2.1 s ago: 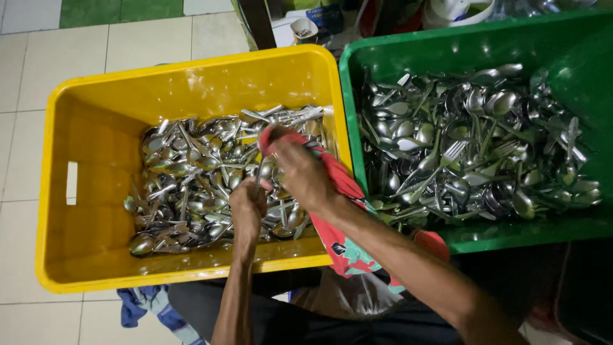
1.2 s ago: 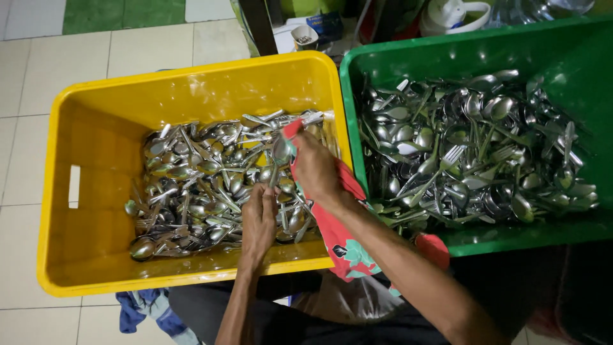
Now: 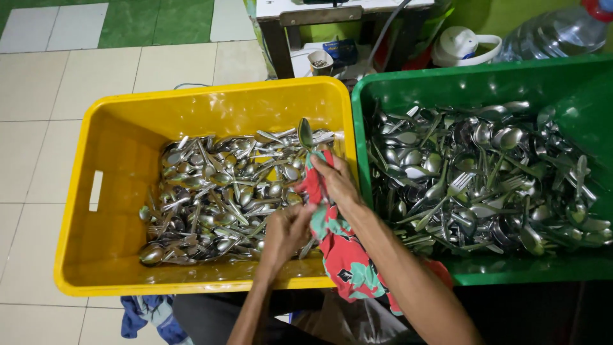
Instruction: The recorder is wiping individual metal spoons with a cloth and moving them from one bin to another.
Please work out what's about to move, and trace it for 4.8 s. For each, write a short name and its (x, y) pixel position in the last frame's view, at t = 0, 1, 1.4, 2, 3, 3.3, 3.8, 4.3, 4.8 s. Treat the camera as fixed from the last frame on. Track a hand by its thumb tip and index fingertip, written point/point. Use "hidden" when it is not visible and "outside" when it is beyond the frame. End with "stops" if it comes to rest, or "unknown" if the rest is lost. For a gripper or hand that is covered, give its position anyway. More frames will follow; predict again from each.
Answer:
metal spoon: (310, 158) (279, 180) (275, 174) (273, 174) (286, 175) (294, 177) (307, 178) (290, 187) (288, 194)
left hand: (316, 208)/(311, 232) (269, 144)/(289, 138) (243, 148)/(261, 149) (248, 144)/(263, 144) (271, 149)/(302, 142) (288, 154)/(306, 144) (300, 154)/(311, 143) (272, 146)/(290, 135) (269, 150)/(289, 150)
right hand: (311, 159)/(311, 167) (287, 189)/(283, 188) (279, 207)/(280, 212) (282, 192)/(282, 193) (295, 193)/(289, 190) (295, 171)/(290, 164) (312, 156)/(317, 157) (292, 198)/(296, 198) (322, 167)/(318, 176)

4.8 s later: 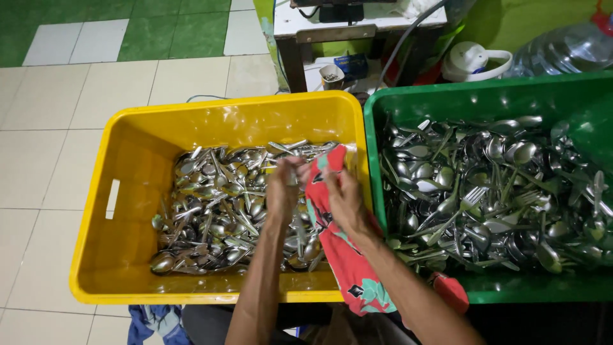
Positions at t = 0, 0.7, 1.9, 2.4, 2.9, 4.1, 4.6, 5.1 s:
red floral cloth: (347, 244) (354, 265) (350, 255) (350, 257) (348, 272) (396, 287) (380, 216) (344, 234)
metal spoon: (296, 203) (286, 192) (308, 201) (297, 187) (394, 169) hidden hidden hidden
left hand: (279, 159)/(298, 160) (265, 155)/(277, 149) (283, 154)/(313, 157) (275, 156)/(286, 149) (316, 118)/(300, 90) (360, 314)/(345, 233) (399, 287)/(391, 282) (219, 182)/(216, 183)
right hand: (330, 177)/(326, 186) (297, 205)/(312, 221) (315, 183)/(310, 176) (304, 189)/(300, 197) (305, 227)/(307, 227) (457, 320)/(449, 305) (365, 108)/(367, 92) (320, 162)/(330, 146)

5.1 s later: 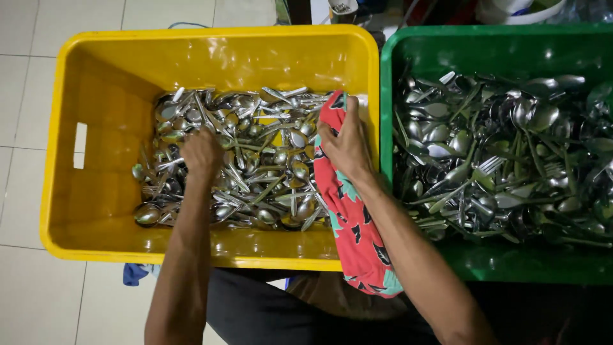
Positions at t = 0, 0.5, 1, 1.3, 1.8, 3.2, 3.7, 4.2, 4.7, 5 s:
red floral cloth: (349, 206) (348, 211) (346, 215) (348, 216) (349, 226) (339, 227) (349, 222) (343, 222) (341, 230) (346, 219)
metal spoon: hidden (221, 139) (239, 115) (249, 125) (274, 122) (286, 142) (321, 111) (296, 130) (250, 137) (287, 146)
left hand: (207, 138)/(204, 139) (227, 140)/(216, 138) (241, 111)/(241, 111) (252, 106)/(251, 112) (241, 111)/(246, 111) (260, 113)/(266, 122) (325, 166)/(320, 171) (297, 129)/(309, 124) (236, 122)/(260, 117) (283, 150)/(292, 152)
right hand: (325, 124)/(338, 105) (319, 127)/(329, 115) (321, 135)/(316, 117) (320, 126)/(319, 111) (320, 136)/(318, 113) (297, 158)/(302, 170) (335, 120)/(333, 119) (299, 137)/(304, 149) (294, 168)/(303, 178) (314, 130)/(318, 117)

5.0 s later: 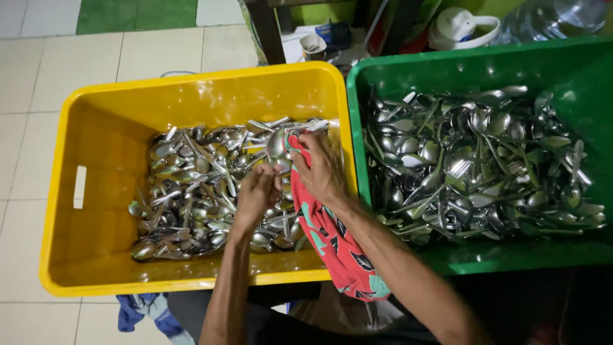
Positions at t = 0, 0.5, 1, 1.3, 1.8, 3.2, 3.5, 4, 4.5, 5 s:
red floral cloth: (329, 230) (329, 230) (331, 239) (333, 232) (336, 222) (331, 238) (327, 242) (324, 257) (335, 242) (335, 246)
metal spoon: (271, 168) (280, 174) (276, 170) (283, 168) (287, 164) (294, 154) (282, 165) (237, 183) (274, 169) (272, 170)
left hand: (268, 172)/(276, 173) (277, 179)/(289, 196) (275, 173)/(286, 180) (279, 178)/(286, 175) (278, 178)/(284, 173) (292, 176)/(298, 173) (256, 142)/(265, 133) (192, 145)/(227, 136) (250, 131)/(288, 126) (252, 137)/(268, 126)
right hand: (294, 152)/(297, 140) (297, 141)/(299, 129) (279, 157)/(277, 148) (301, 140)/(293, 132) (321, 132)/(320, 126) (285, 152)/(295, 155) (282, 163)/(287, 181) (266, 192)/(274, 207) (286, 168)/(274, 154) (282, 185)/(261, 171)

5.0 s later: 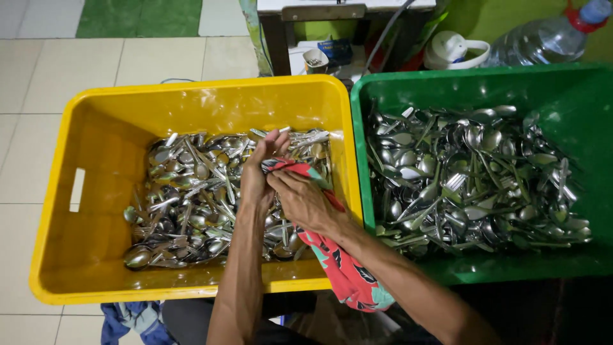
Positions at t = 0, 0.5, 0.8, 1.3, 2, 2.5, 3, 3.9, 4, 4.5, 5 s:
red floral cloth: (337, 251) (326, 257) (320, 254) (326, 246) (336, 250) (334, 259) (319, 234) (338, 220) (337, 219) (340, 225) (338, 224)
metal spoon: (273, 175) (248, 189) (258, 190) (265, 163) (270, 187) (309, 140) (467, 167) stops
left hand: (259, 141)/(274, 131) (216, 143)/(231, 142) (220, 136)/(242, 144) (266, 146)/(268, 142) (278, 194)/(281, 199) (339, 176)/(326, 140) (280, 189)/(284, 190) (263, 194)/(254, 193) (266, 197)/(253, 198) (264, 197)/(252, 196) (250, 152)/(247, 166)
right hand: (285, 190)/(266, 174) (271, 215)/(270, 201) (274, 198)/(268, 203) (302, 169)/(296, 168) (294, 167)/(292, 162) (274, 189)/(283, 181) (286, 172)/(285, 170) (329, 146)/(346, 130) (326, 147)/(340, 133) (324, 154)/(337, 133) (320, 156)/(328, 141)

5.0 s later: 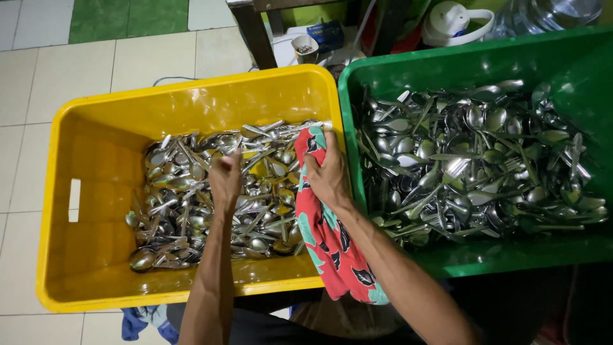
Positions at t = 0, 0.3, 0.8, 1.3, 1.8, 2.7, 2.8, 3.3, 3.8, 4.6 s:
red floral cloth: (329, 225) (329, 223) (330, 230) (327, 232) (331, 228) (333, 238) (333, 242) (334, 240) (330, 233) (336, 246)
metal spoon: hidden hidden (240, 177) (239, 193) (262, 173) (268, 178) (270, 180) (273, 182) (272, 177) (262, 185)
left hand: (237, 154)/(237, 167) (256, 189)/(229, 161) (230, 184)/(227, 177) (241, 190)/(237, 193) (256, 182)/(268, 194) (264, 184)/(278, 194) (265, 187)/(277, 199) (270, 189)/(274, 196) (264, 185)/(272, 194) (259, 195)/(265, 192)
right hand: (306, 156)/(314, 138) (305, 154)/(313, 135) (303, 161)/(305, 137) (291, 170)/(298, 155) (301, 148)/(299, 134) (285, 157)/(280, 149) (282, 165)/(276, 158) (287, 160)/(273, 151) (300, 150)/(294, 137) (272, 174)/(266, 173)

